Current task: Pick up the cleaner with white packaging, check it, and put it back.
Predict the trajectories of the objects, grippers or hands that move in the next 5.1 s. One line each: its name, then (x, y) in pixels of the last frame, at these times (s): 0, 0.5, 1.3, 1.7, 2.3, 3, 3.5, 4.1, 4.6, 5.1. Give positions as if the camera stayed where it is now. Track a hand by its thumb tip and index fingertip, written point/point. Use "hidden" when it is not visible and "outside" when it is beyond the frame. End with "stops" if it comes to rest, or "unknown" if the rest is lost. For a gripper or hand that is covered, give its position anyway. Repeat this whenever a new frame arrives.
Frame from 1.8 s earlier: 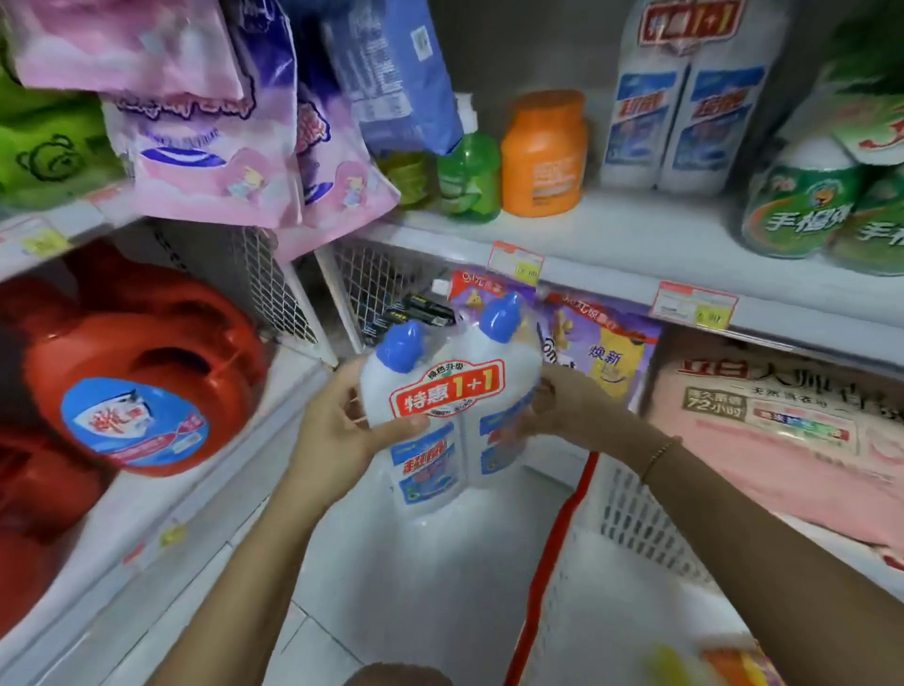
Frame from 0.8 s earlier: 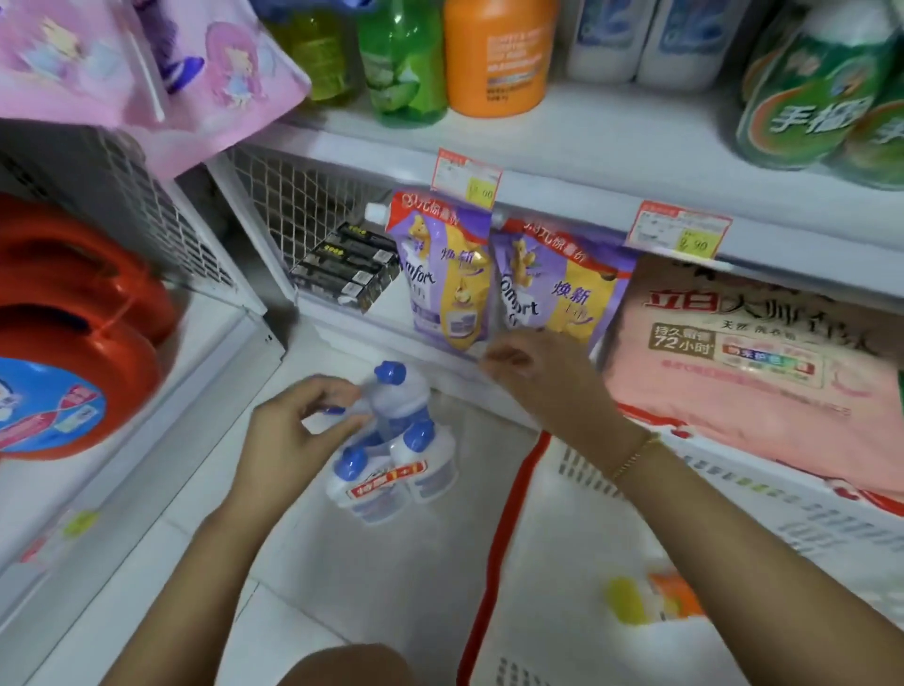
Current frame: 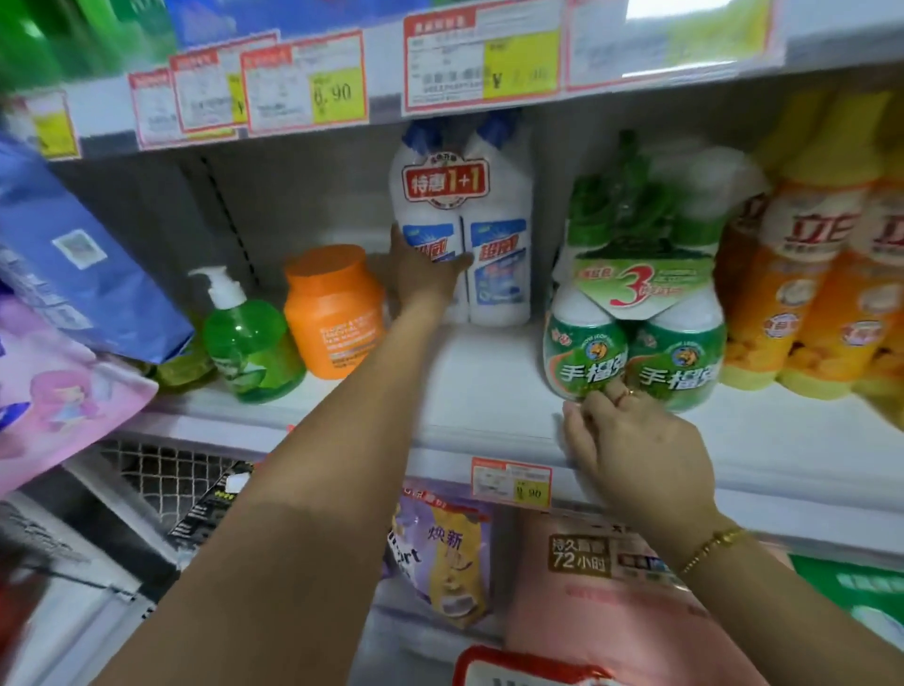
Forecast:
twin pack of white cleaner bottles with blue caps: (463, 223) (484, 236) (387, 357) (452, 526) (414, 540) outside (303, 586) outside outside outside
left hand: (478, 251)/(424, 229) (481, 291)/(457, 274) (383, 374)/(371, 369) (472, 636)/(423, 512) (464, 566)/(389, 462) outside/(346, 519) (335, 546)/(276, 479) (94, 597)/(160, 532) outside/(90, 553) outside
right hand: (572, 407)/(600, 434) (576, 405)/(599, 431) (588, 405)/(598, 416) (644, 528)/(625, 444) outside/(579, 485) outside/(544, 603) outside/(468, 504) outside outside outside

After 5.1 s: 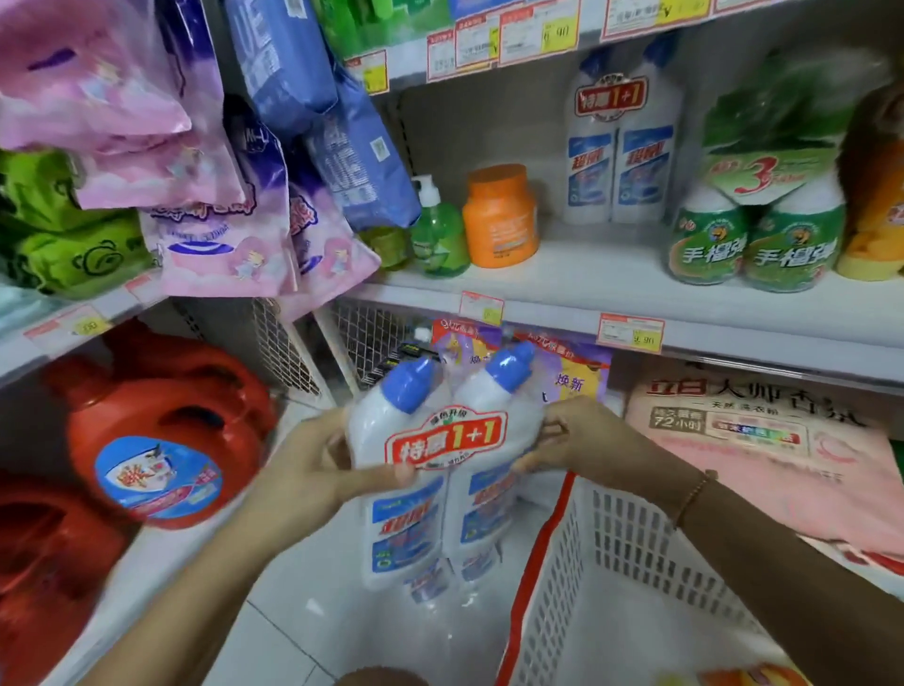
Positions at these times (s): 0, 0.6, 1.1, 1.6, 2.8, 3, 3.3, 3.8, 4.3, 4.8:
twin pack of white cleaner bottles with blue caps: (446, 464) (451, 566) (453, 580) (468, 564) stops
twin pack of white cleaner bottles with blue caps: (619, 139) (619, 139) (619, 139) (619, 139) (620, 152) (587, 172) (569, 183) (549, 239) (643, 259) (549, 249)
left hand: (418, 489)/(415, 440) (436, 586)/(431, 542) (423, 569)/(417, 518) (556, 250)/(550, 248) (616, 192)/(598, 185) (594, 193)/(574, 187) (573, 198)/(556, 197) (537, 275)/(537, 265) (642, 328)/(591, 287) (555, 260)/(508, 237)
right hand: (515, 474)/(510, 445) (503, 532)/(516, 524) (489, 528)/(494, 521) (678, 254)/(690, 255) (675, 267)/(693, 292) (673, 269)/(694, 293) (674, 268)/(694, 295) (703, 245)/(672, 269) (787, 308)/(737, 291) (583, 404)/(629, 290)

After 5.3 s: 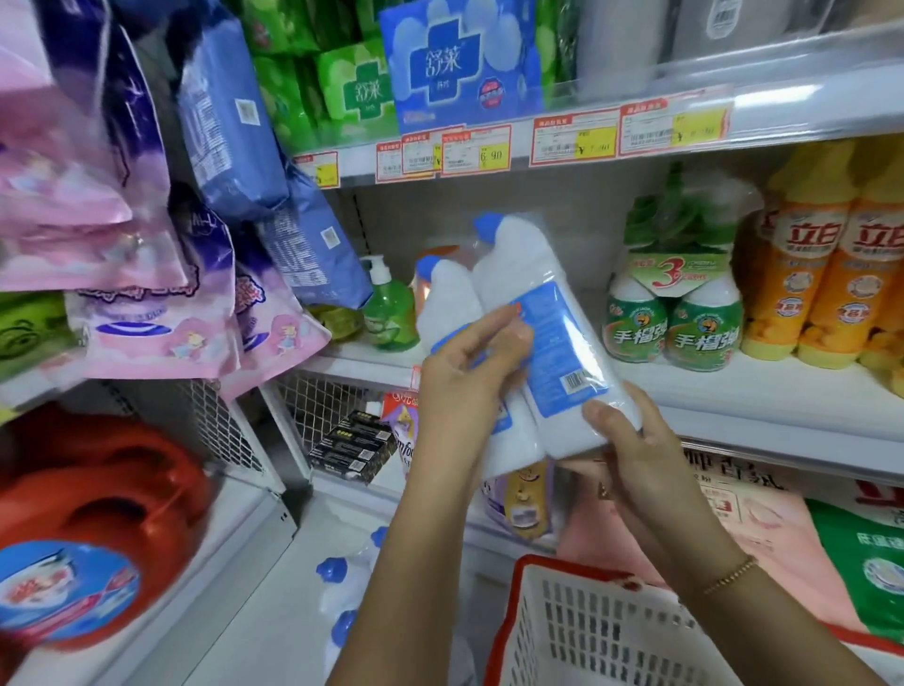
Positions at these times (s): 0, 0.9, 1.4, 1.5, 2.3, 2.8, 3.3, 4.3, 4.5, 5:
twin pack of white cleaner bottles with blue caps: (419, 671) (419, 671) (419, 671) (419, 671) (419, 671) (419, 671) (419, 671) (419, 671) (419, 671) outside
twin pack of white cleaner bottles with blue caps: (520, 347) (501, 394) (460, 364) (458, 349) (526, 309) (534, 275) (560, 240) stops
left hand: (524, 336)/(511, 307) (447, 379)/(441, 360) (491, 381)/(469, 357) (510, 362)/(465, 332) (484, 354)/(462, 287) (513, 308)/(492, 277) (547, 254)/(536, 231) (546, 285)/(542, 300) (478, 417)/(449, 449) outside/(380, 669)
right hand: (581, 405)/(582, 376) (622, 361)/(580, 381) (547, 447)/(548, 356) (549, 436)/(552, 361) (546, 370)/(562, 347) (624, 364)/(640, 386) (626, 359)/(640, 381) (627, 362)/(646, 381) (614, 364)/(630, 367) (425, 682)/(412, 632)

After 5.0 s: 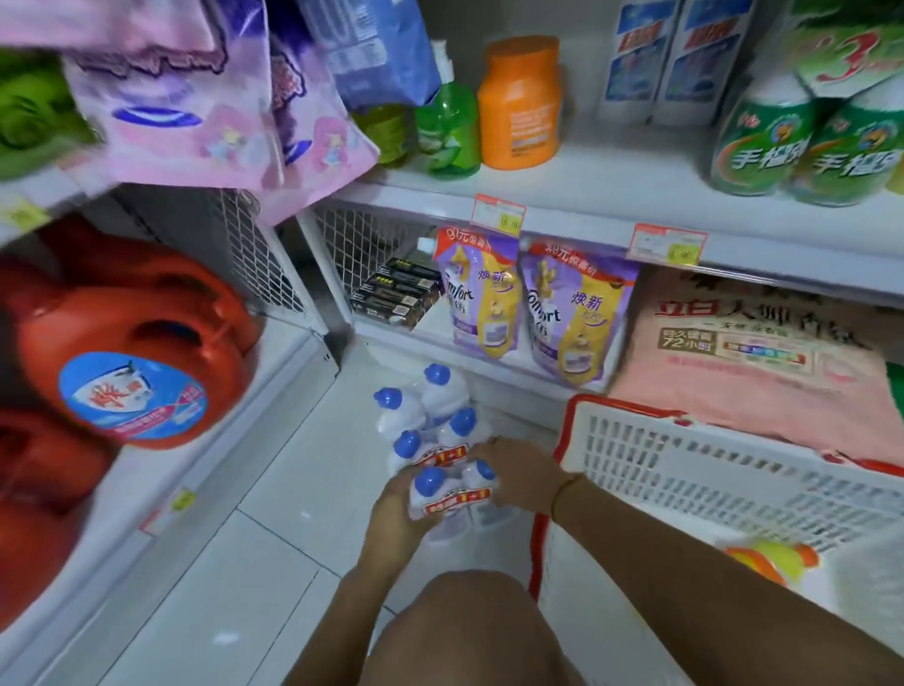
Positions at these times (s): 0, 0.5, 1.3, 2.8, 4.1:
twin pack of white cleaner bottles with blue caps: (458, 498) (445, 407) (567, 134) (667, 55) (681, 24)
left hand: (454, 508)/(444, 475) (429, 448)/(408, 397) (523, 79)/(519, 71) (639, 95)/(612, 79) (460, 283)/(437, 324)
right hand: (483, 488)/(469, 451) (488, 375)/(465, 340) (656, 196)/(679, 140) (656, 174)/(662, 204) (535, 269)/(542, 276)

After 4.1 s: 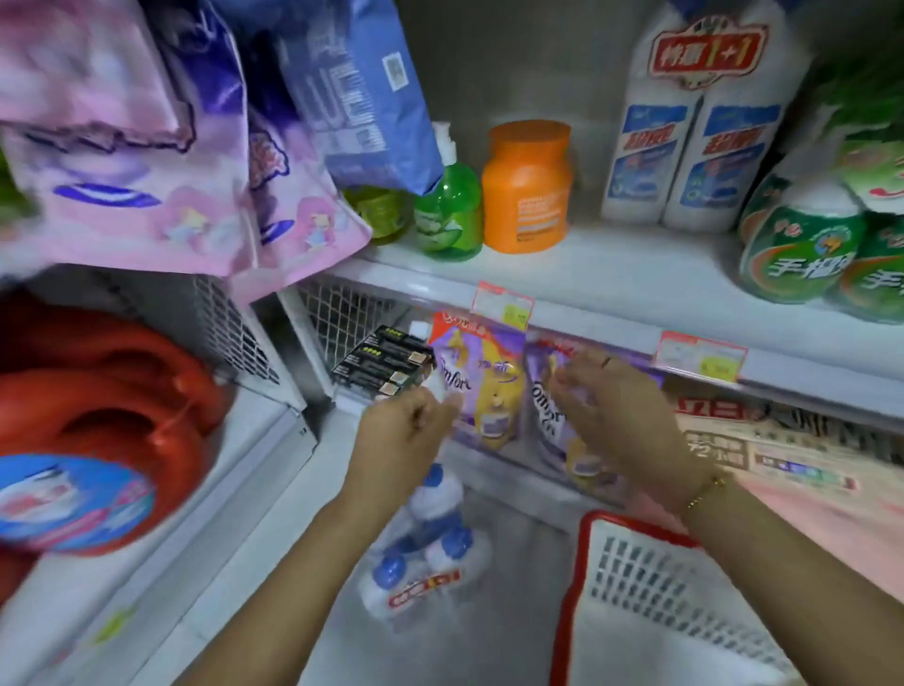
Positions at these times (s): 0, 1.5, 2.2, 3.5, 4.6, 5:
twin pack of white cleaner bottles with blue caps: (424, 506) hidden hidden (407, 518) (437, 540) (459, 572)
twin pack of white cleaner bottles with blue caps: (424, 577) (699, 177) (682, 153) stops
left hand: (461, 397)/(431, 438) (702, 125)/(697, 62) (657, 229)/(625, 183) (386, 528)/(362, 492) (429, 550)/(431, 537) (439, 563)/(421, 499)
right hand: (550, 382)/(555, 383) (742, 224)/(792, 171) (692, 257)/(743, 195) (458, 507)/(469, 462) (433, 541)/(453, 532) (454, 528)/(478, 505)

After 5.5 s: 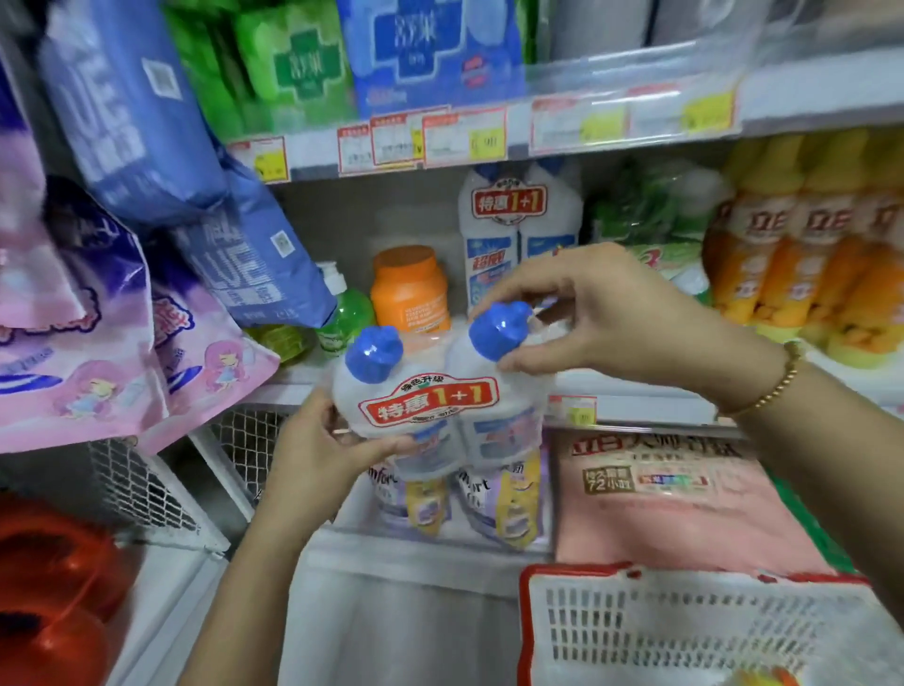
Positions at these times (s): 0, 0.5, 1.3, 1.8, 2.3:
twin pack of white cleaner bottles with blue caps: (441, 403) (515, 277) (505, 266) (509, 260) (509, 258)
left hand: (410, 451)/(383, 390) (471, 314)/(449, 247) (494, 326)/(478, 285) (500, 325)/(493, 301) (488, 331)/(478, 319)
right hand: (497, 366)/(483, 322) (584, 284)/(596, 220) (570, 348)/(557, 339) (568, 343)/(554, 324) (568, 350)/(558, 336)

